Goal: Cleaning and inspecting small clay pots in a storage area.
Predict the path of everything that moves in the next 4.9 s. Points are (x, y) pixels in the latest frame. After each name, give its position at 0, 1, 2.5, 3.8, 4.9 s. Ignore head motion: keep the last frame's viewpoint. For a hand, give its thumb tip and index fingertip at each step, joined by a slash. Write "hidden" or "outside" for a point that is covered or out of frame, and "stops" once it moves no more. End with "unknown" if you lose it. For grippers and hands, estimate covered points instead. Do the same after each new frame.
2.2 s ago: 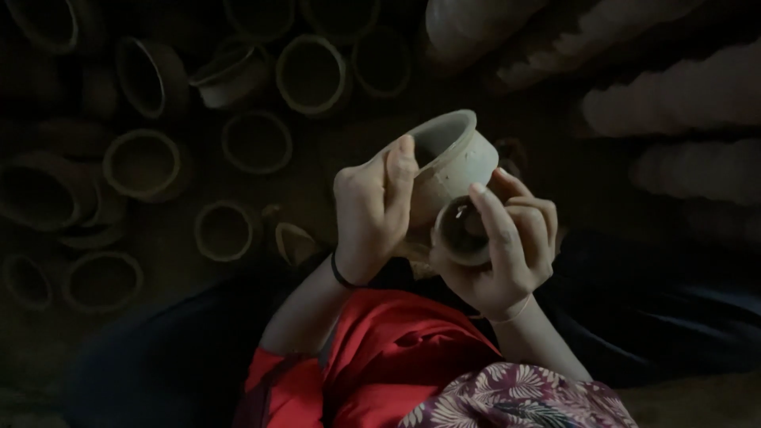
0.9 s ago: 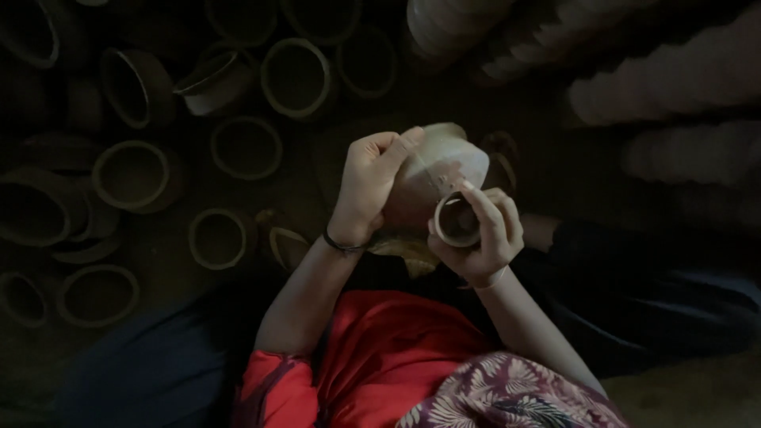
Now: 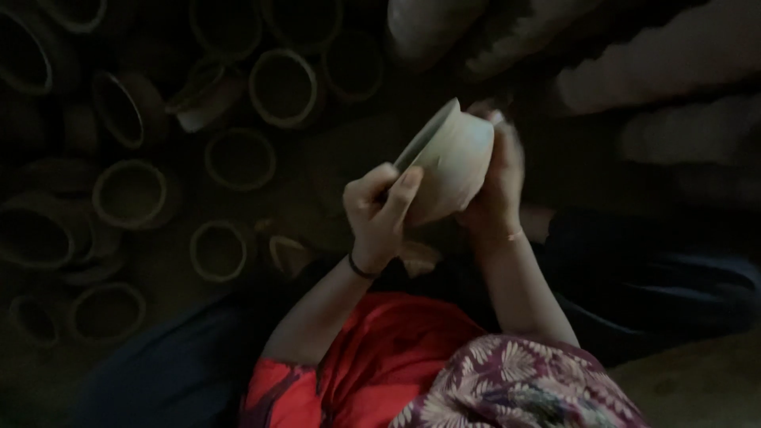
small clay pot: (446, 163) (432, 179) (358, 139) (399, 169) (420, 174)
ring-shaped scraping tool: hidden (464, 213) (454, 229) (463, 226) (447, 234)
left hand: (412, 172)/(401, 201) (413, 205)/(404, 221) (304, 152)/(308, 192) (318, 158)/(341, 201) (342, 149)/(377, 175)
right hand: (491, 129)/(478, 115) (417, 217)/(472, 165) (427, 235)/(459, 189) (419, 230)/(470, 171) (413, 232)/(450, 194)

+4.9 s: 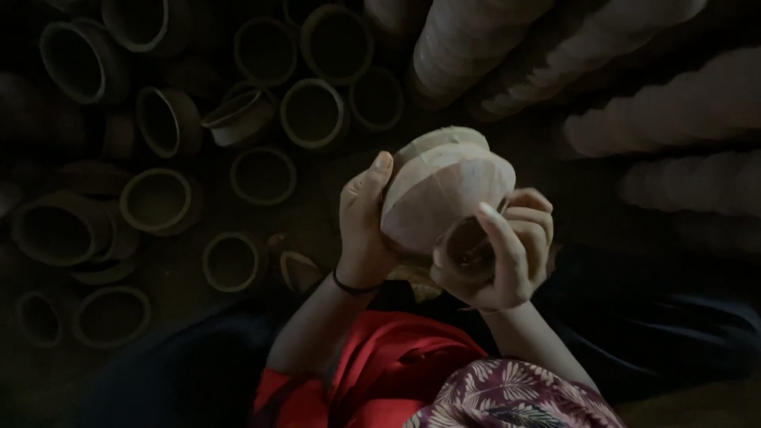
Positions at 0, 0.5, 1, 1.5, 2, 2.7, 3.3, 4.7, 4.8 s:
small clay pot: (446, 190) (448, 204) (442, 182) (410, 176) (406, 211) (423, 208) (423, 252) (406, 235) (407, 234)
ring-shaped scraping tool: (471, 248) (490, 213) (509, 176) (491, 153) (515, 251) (483, 176) (485, 257) (499, 252) (497, 251)
left hand: (374, 161)/(405, 187) (425, 201)/(415, 239) (393, 209)/(417, 208) (404, 206)/(419, 201) (406, 307)/(437, 235) (408, 241)/(446, 197) (457, 334)/(482, 296) (398, 288)/(428, 245) (425, 304)/(434, 210)
right hand: (437, 244)/(477, 211) (455, 213)/(493, 171) (473, 163)/(520, 141) (475, 146)/(505, 96) (470, 271)/(475, 247) (483, 155)/(460, 112) (480, 271)/(465, 241) (468, 280)/(464, 238) (469, 272)/(458, 231)

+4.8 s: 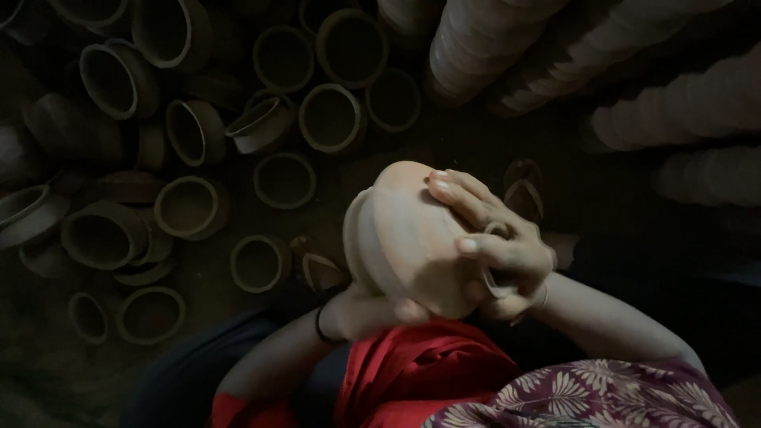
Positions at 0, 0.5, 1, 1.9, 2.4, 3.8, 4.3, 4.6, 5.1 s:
small clay pot: (409, 240) (434, 222) (420, 234) (424, 220) (396, 217) (416, 214) (415, 240) (427, 255) (452, 204)
ring-shaped scraping tool: (499, 259) (505, 262) (511, 264) (486, 179) (487, 284) (532, 193) hidden hidden hidden
left hand: (428, 314)/(439, 214) (436, 288)/(441, 180) (419, 301)/(456, 233) (413, 270)/(444, 219) (360, 249)/(395, 190) (353, 222)/(422, 182) (429, 316)/(448, 260) (478, 344)/(498, 304) (442, 287)/(446, 266)
right hand: (472, 280)/(456, 240) (474, 160)/(450, 119) (489, 286)/(482, 245) (472, 175)/(469, 135) (463, 277)/(448, 252) (583, 170)/(532, 161) (492, 289)/(479, 260) (516, 287)/(496, 252) (474, 153)/(430, 147)

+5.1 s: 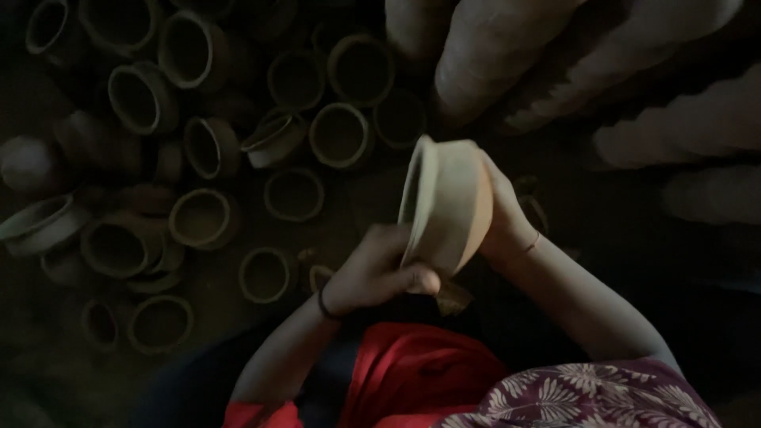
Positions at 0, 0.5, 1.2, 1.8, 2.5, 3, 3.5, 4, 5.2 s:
small clay pot: (446, 208) (409, 192) (409, 239) (423, 230) (416, 228) (387, 181) (420, 216) (436, 240) (414, 230)
ring-shaped scraping tool: hidden hidden (476, 265) hidden hidden (507, 166) (499, 224) hidden hidden
left hand: (435, 288)/(442, 268) (350, 193)/(377, 210) (373, 189)/(399, 219) (405, 202)/(426, 216) (397, 200)/(414, 219) (303, 156)/(347, 141) (352, 178)/(399, 192) (408, 195)/(428, 199) (408, 200)/(405, 189)
right hand: (467, 158)/(425, 154) (489, 147)/(453, 146) (446, 298)/(432, 274) (411, 282)/(392, 269) (405, 282)/(384, 263) (523, 186)/(501, 110) (478, 245)/(469, 176) (430, 257)/(414, 219) (397, 246)/(382, 211)

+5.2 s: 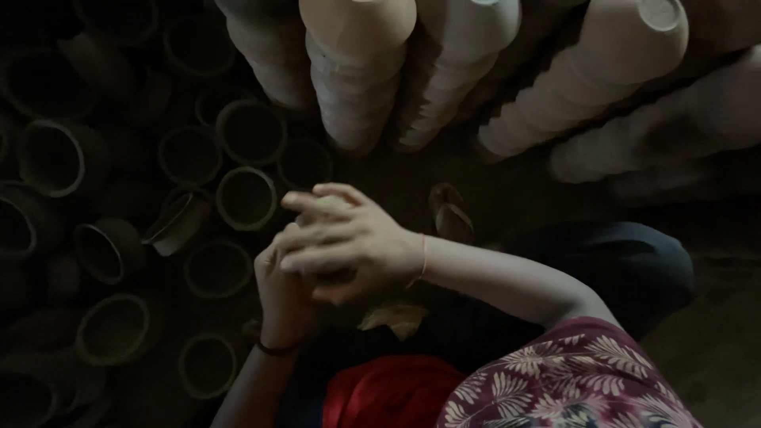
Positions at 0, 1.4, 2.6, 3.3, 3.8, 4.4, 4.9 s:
small clay pot: (333, 264) (327, 245) (328, 242) (314, 242) (359, 261) (320, 247) (324, 234)
ring-shaped scraping tool: hidden (384, 232) (343, 208) (336, 246) hidden hidden hidden
left hand: (316, 239)/(315, 227) (255, 234)/(312, 209) (286, 235)/(316, 253) (293, 237)/(330, 216) (386, 304)/(391, 299) (341, 276)/(348, 247) (367, 297)/(376, 273)
right hand: (311, 288)/(285, 260) (366, 262)/(365, 200) (320, 243)/(319, 193) (313, 258)/(310, 213) (333, 199)/(309, 190) (327, 253)/(301, 212) (336, 232)/(321, 191)

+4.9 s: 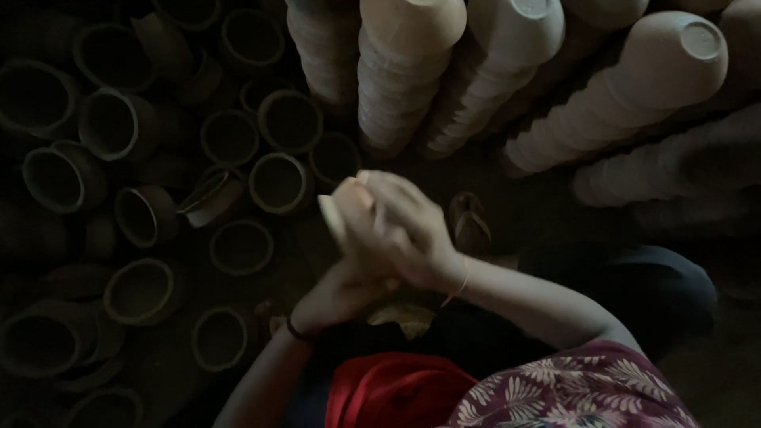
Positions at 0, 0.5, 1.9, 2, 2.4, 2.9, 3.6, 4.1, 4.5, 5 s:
small clay pot: (357, 228) (377, 251) (343, 244) (352, 243) (398, 263) (365, 244) (339, 228) (380, 242) (377, 246) (363, 238)
left hand: (393, 294)/(402, 272) (400, 318)/(414, 298) (302, 238)/(347, 217) (337, 256)/(373, 231) (422, 327)/(433, 282) (342, 232)/(377, 222) (351, 249)/(358, 241) (401, 287)/(407, 266) (393, 281)/(400, 258) (372, 264)/(387, 246)
right hand: (374, 226)/(364, 186) (384, 193)/(359, 168) (357, 283)/(344, 263) (364, 267)/(353, 241) (375, 219)/(352, 220) (385, 237)/(372, 210) (387, 232)/(369, 203) (401, 196)/(381, 172) (393, 194)/(375, 173) (391, 217)/(375, 191)

